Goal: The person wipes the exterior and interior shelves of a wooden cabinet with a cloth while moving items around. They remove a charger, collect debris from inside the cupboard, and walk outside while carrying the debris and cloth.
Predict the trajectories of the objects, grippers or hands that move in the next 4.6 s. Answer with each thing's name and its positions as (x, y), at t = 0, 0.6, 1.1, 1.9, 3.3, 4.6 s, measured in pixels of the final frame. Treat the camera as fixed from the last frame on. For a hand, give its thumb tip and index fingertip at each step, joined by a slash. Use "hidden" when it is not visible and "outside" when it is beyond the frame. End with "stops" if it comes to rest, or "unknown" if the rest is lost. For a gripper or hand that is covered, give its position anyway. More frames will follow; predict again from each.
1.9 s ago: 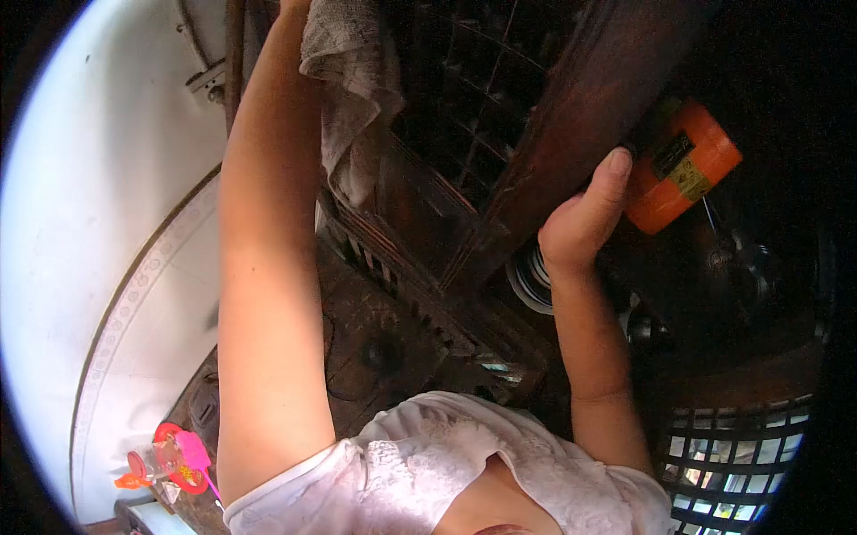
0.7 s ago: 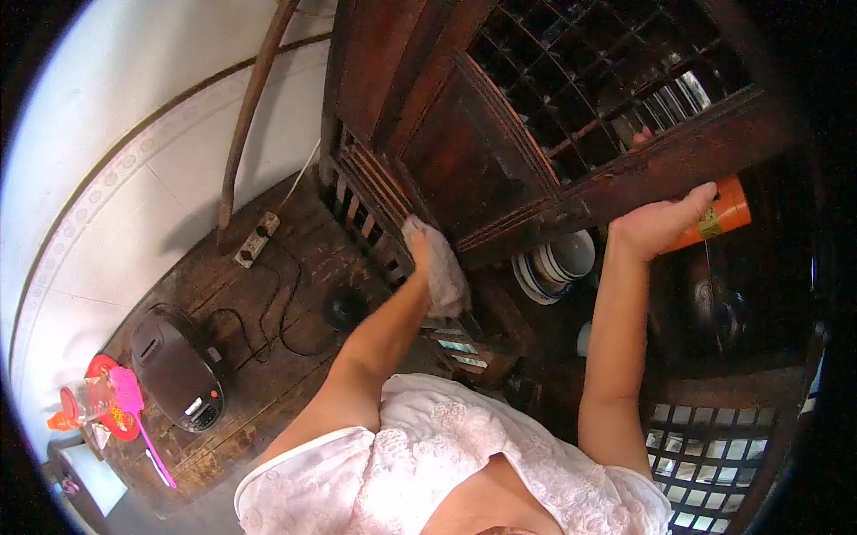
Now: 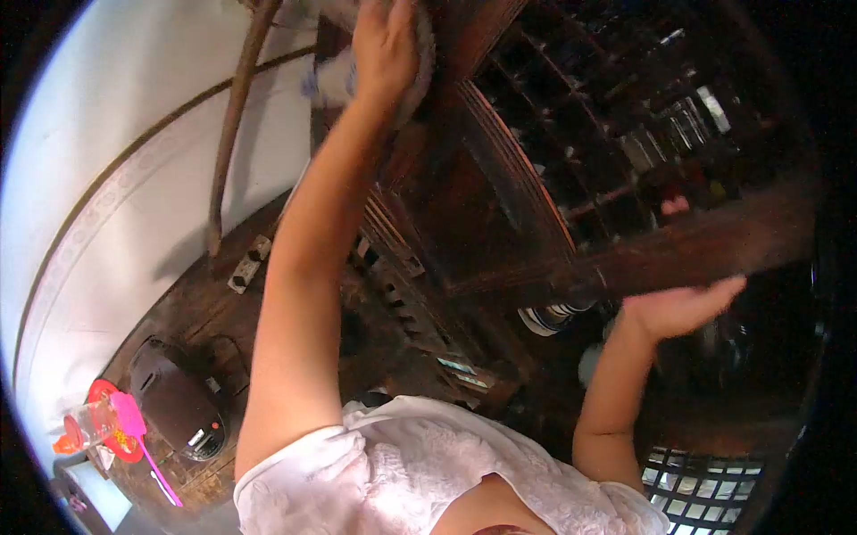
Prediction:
grey cleaning cloth: (375, 70) (345, 171) (379, 233) (351, 240) (386, 290) (426, 314)
left hand: (388, 22)/(382, 20) (335, 133)/(324, 132) (377, 215)/(375, 210) (392, 241)/(397, 231) (419, 285)/(418, 279) (420, 286)/(415, 282)
right hand: (743, 275)/(729, 213) (732, 273)/(741, 247) (741, 275)/(730, 220) (735, 273)/(732, 223) (737, 273)/(728, 218) (634, 299)/(655, 279)

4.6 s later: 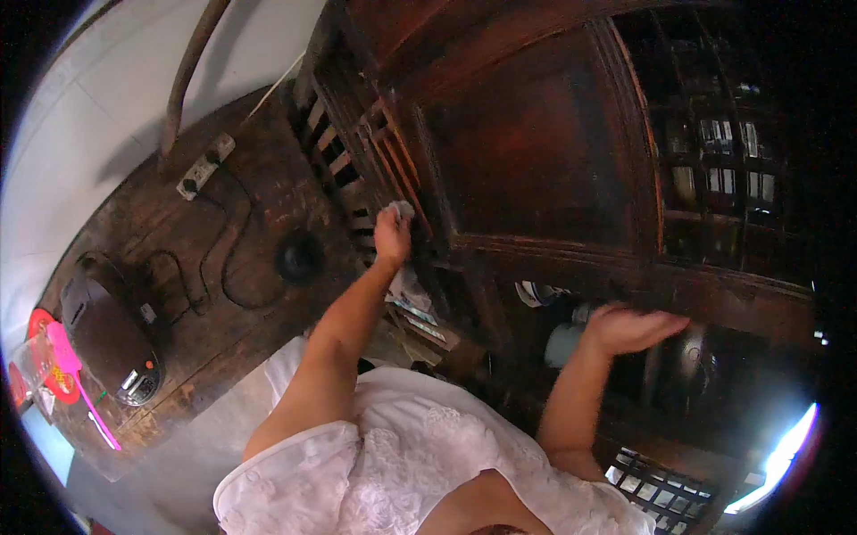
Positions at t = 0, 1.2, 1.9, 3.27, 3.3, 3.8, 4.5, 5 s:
grey cleaning cloth: (404, 254) (345, 198) (312, 109) (300, 105) (300, 106) (331, 172) (361, 250) (400, 276)
left hand: (403, 221)/(399, 215) (362, 200)/(362, 195) (338, 97)/(339, 90) (333, 97)/(330, 91) (333, 100)/(330, 94) (377, 197)/(376, 188) (413, 272)/(410, 258) (393, 285)/(399, 270)
right hand: (677, 312)/(691, 296) (433, 252)/(433, 256) (424, 208)/(422, 214) (418, 214)/(421, 212) (416, 215)/(419, 214) (417, 205)/(418, 205) (405, 228)/(420, 215) (413, 266)/(405, 261)

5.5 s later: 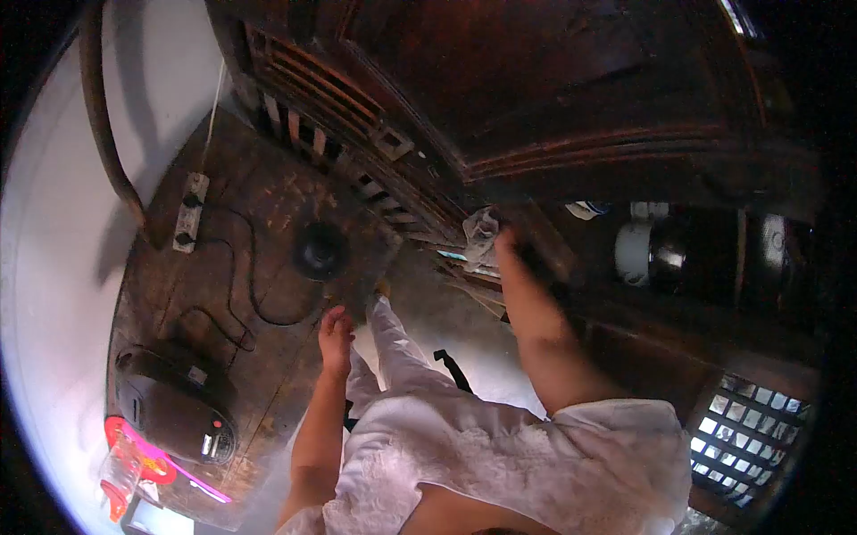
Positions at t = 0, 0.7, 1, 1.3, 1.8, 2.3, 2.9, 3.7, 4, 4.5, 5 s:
grey cleaning cloth: (481, 238) (537, 256) (525, 214) (513, 189) (445, 131) (424, 94) hidden outside (676, 4) hidden (729, 88)
wooden lattice cabinet door: (616, 60) outside outside outside hidden hidden hidden hidden hidden hidden hidden
left hand: (344, 319)/(341, 308) (587, 186)/(620, 88) (594, 179)/(639, 106) (583, 165)/(601, 74) (261, 261)/(178, 215) (123, 267)/(100, 232) unknown
right hand: (488, 220)/(504, 214) (543, 280)/(569, 257) (534, 237)/(559, 210) (503, 197)/(525, 158) (446, 92)/(437, 121) (444, 31)/(441, 11) unknown

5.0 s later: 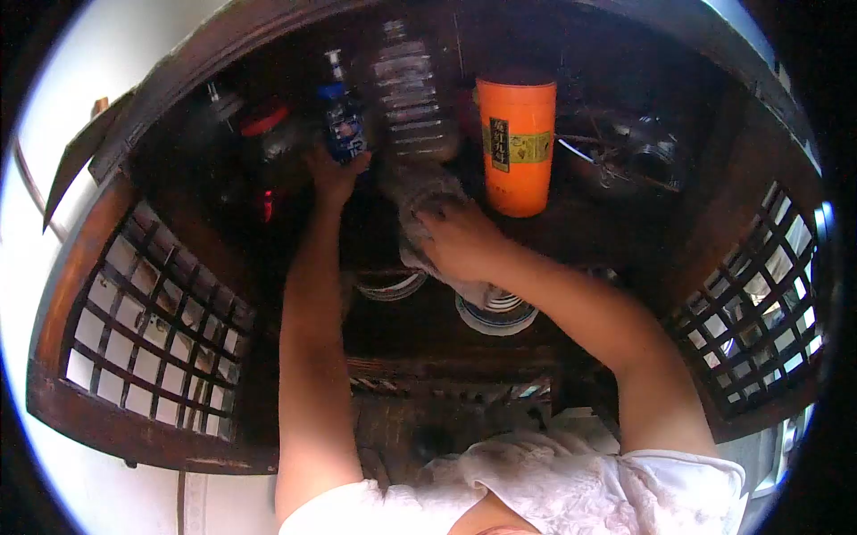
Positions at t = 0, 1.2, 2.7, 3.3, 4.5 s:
grey cleaning cloth: (431, 221) (523, 220) (522, 180) (521, 215) (492, 240)
orange tea canister: (517, 144) (390, 160) (324, 168) stops
yellow-lidded jar: (484, 112) (484, 112) (484, 112) (509, 115) (507, 136)
left hand: (365, 156)/(332, 135) (401, 126)/(310, 85) (476, 162)/(453, 124) (517, 130)/(484, 90) (481, 253)/(464, 230)
right hand: (434, 243)/(424, 219) (512, 245)/(506, 222) (517, 191)/(524, 182) (513, 229)/(505, 211) (539, 377)/(533, 365)

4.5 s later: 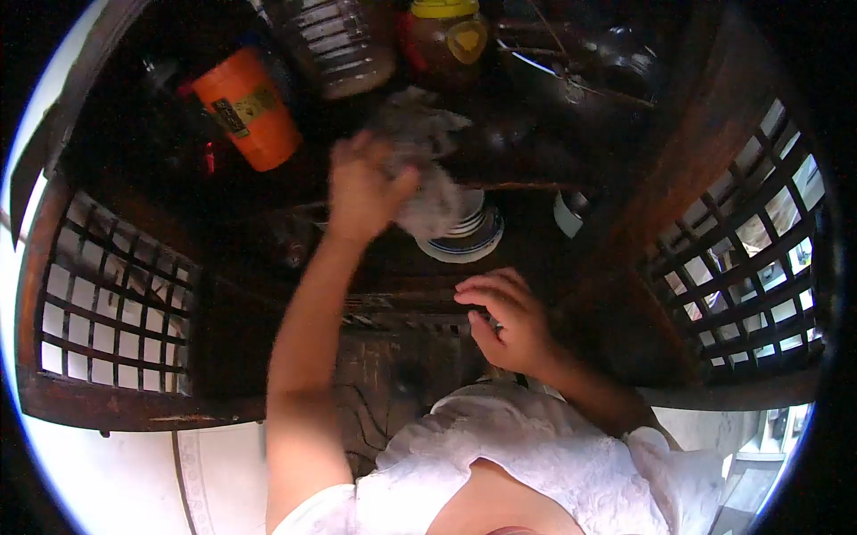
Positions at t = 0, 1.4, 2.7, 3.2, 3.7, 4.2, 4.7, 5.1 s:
grey cleaning cloth: (422, 158) (549, 177) (327, 300) (442, 292) (465, 285) (474, 291) (443, 252) (495, 225)
stack of bowls and plates: (462, 227) (462, 227) (462, 227) (462, 227) (448, 232) (399, 253) (381, 260) (380, 251)
left hand: (409, 173)/(390, 149) (579, 177)/(563, 147) (364, 419)/(362, 412) (407, 261)/(406, 252) (423, 255)/(417, 245) (375, 293)/(370, 296) (350, 315)/(334, 304) (348, 281)/(354, 282)
right hand: (480, 313)/(469, 299) (534, 332)/(529, 327) (308, 275)/(297, 263) (448, 293)/(432, 280) (489, 305)/(480, 279) (489, 276)/(485, 262) (446, 234)/(441, 212) (493, 208)/(498, 190)

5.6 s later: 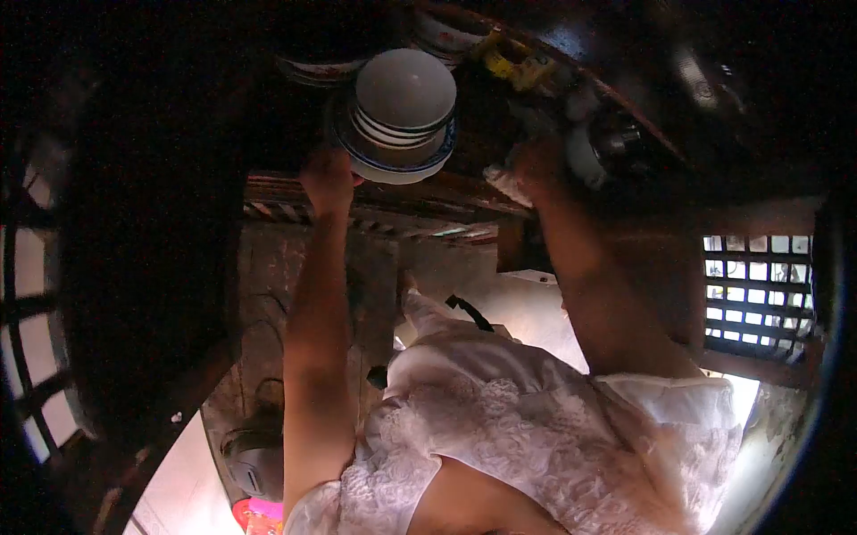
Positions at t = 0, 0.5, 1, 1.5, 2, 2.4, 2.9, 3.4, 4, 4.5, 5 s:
grey cleaning cloth: (520, 167) (518, 166) (534, 139) (495, 143) (475, 161) (527, 183) (497, 212) (493, 303) (485, 187) (419, 145) (329, 147)
stack of bowls and plates: (396, 120) (396, 117) (392, 119) (389, 120) (386, 121) (382, 120) (402, 117) (511, 132) (528, 127) stops
left hand: (348, 154)/(345, 154) (338, 142)/(344, 154) (344, 155)/(339, 158) (342, 151)/(337, 159) (323, 151)/(333, 159) (329, 152)/(323, 153) (355, 142)/(348, 140) (474, 168)/(474, 153) (404, 139)/(398, 130) (313, 348)/(308, 344) (268, 394)/(257, 386)
right hand: (521, 142)/(528, 130) (515, 141)/(522, 134) (531, 112)/(537, 112) (482, 144)/(486, 128) (460, 145)/(459, 142) (528, 144)/(534, 130) (491, 223)/(494, 224) (503, 288)/(501, 281) (467, 198)/(465, 172) (400, 100)/(386, 88) (275, 151)/(279, 145)

